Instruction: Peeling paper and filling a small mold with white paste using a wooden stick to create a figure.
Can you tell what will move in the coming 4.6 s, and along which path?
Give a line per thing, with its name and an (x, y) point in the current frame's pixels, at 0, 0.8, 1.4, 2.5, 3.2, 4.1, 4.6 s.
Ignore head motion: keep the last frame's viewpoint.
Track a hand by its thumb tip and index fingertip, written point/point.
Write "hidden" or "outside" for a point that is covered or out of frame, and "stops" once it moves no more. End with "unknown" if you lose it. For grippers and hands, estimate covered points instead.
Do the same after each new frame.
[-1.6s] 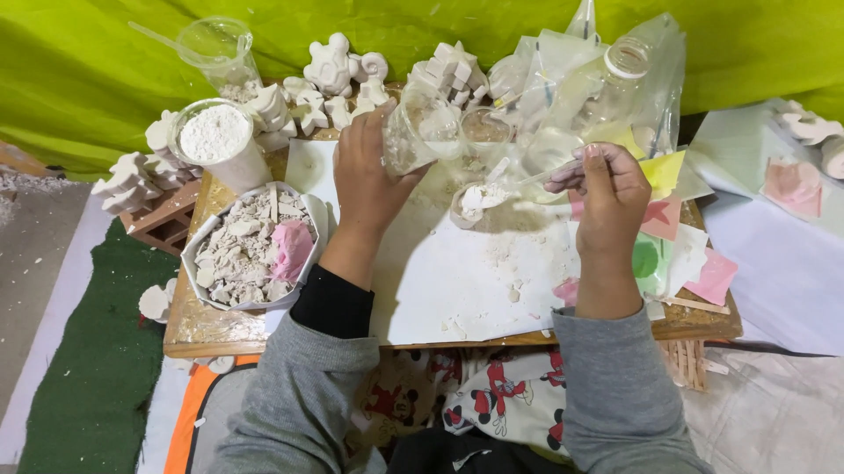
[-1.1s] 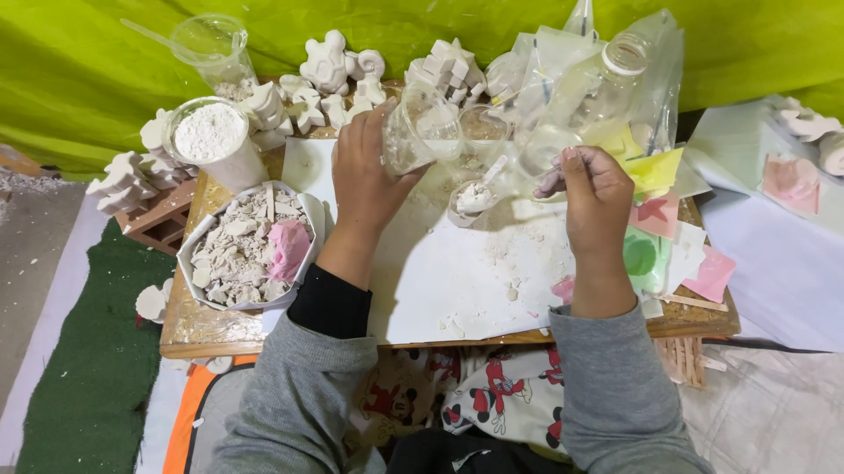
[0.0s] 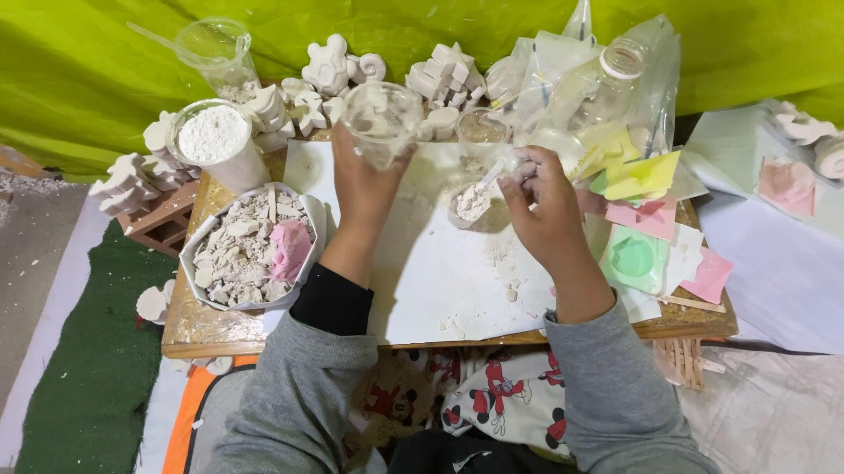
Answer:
large clear plastic cup with powder residue: (381, 124) (350, 143) stops
small stirring stick: (488, 179) (495, 186) (496, 185) (479, 200) (489, 192) stops
left hand: (414, 152)/(351, 112) (473, 214)/(439, 156) (472, 239)/(478, 189) (464, 241)/(467, 203) stops
right hand: (507, 180)/(520, 151) (507, 178)/(496, 177) (503, 178)/(493, 178) (471, 198)/(464, 199) (491, 184)/(484, 184) stops

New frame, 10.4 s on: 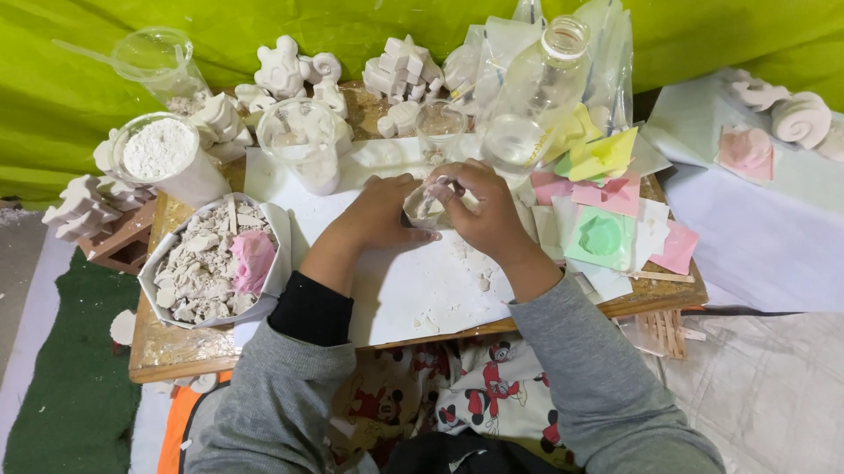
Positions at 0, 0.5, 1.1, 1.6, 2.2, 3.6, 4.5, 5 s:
right hand: (431, 186)/(426, 184) (441, 181)/(438, 183) (433, 194)/(429, 200) (439, 181)/(433, 184) (438, 182)/(435, 182) (453, 175)/(449, 173) (443, 183)/(438, 182) (438, 189)/(437, 192)

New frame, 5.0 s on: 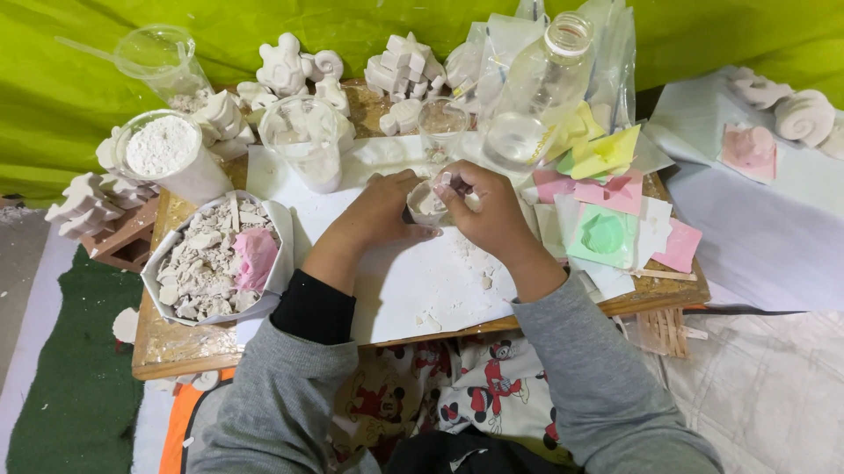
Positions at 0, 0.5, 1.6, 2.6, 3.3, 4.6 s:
small clear cup of white paste: (429, 204) (425, 204) (408, 189) (412, 195) (410, 191) (414, 199)
small stirring stick: (442, 186) (434, 179) (434, 179) (434, 179) (434, 179) (459, 197)
yellow silicone mold: (605, 153) (604, 152) (476, 216) (515, 217) (549, 208) (549, 208)
pink star silicone mold: (609, 191) (609, 191) (609, 191) (609, 191) (611, 190) (442, 240)
left hand: (433, 236)/(432, 187) (437, 235)/(430, 184) (417, 227)/(417, 183) (416, 227)/(419, 187) (423, 218)/(424, 182) (424, 233)/(427, 201)
right hand: (441, 186)/(439, 189) (619, 142)/(655, 138) (514, 200)/(518, 196) (547, 199)/(543, 191) (636, 186)/(651, 166) (478, 213)/(486, 190)

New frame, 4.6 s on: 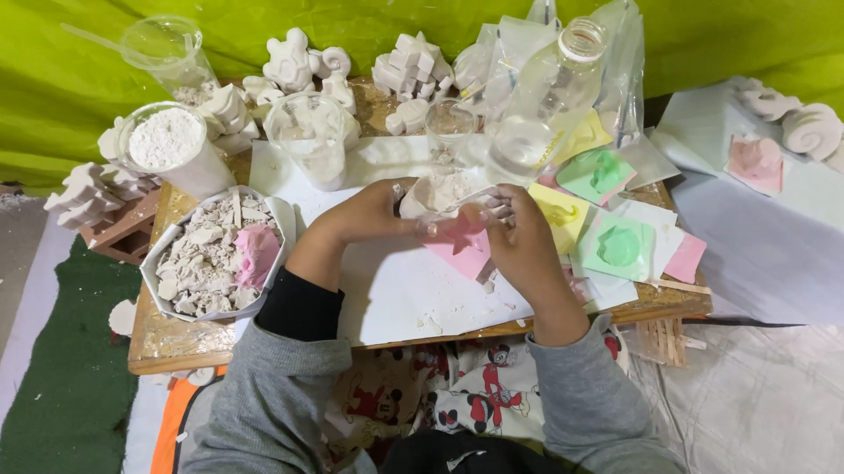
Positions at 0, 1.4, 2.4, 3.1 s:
right hand: (486, 215)/(494, 192) (488, 218)/(490, 194) (490, 216)/(486, 215) (498, 213)/(497, 214)

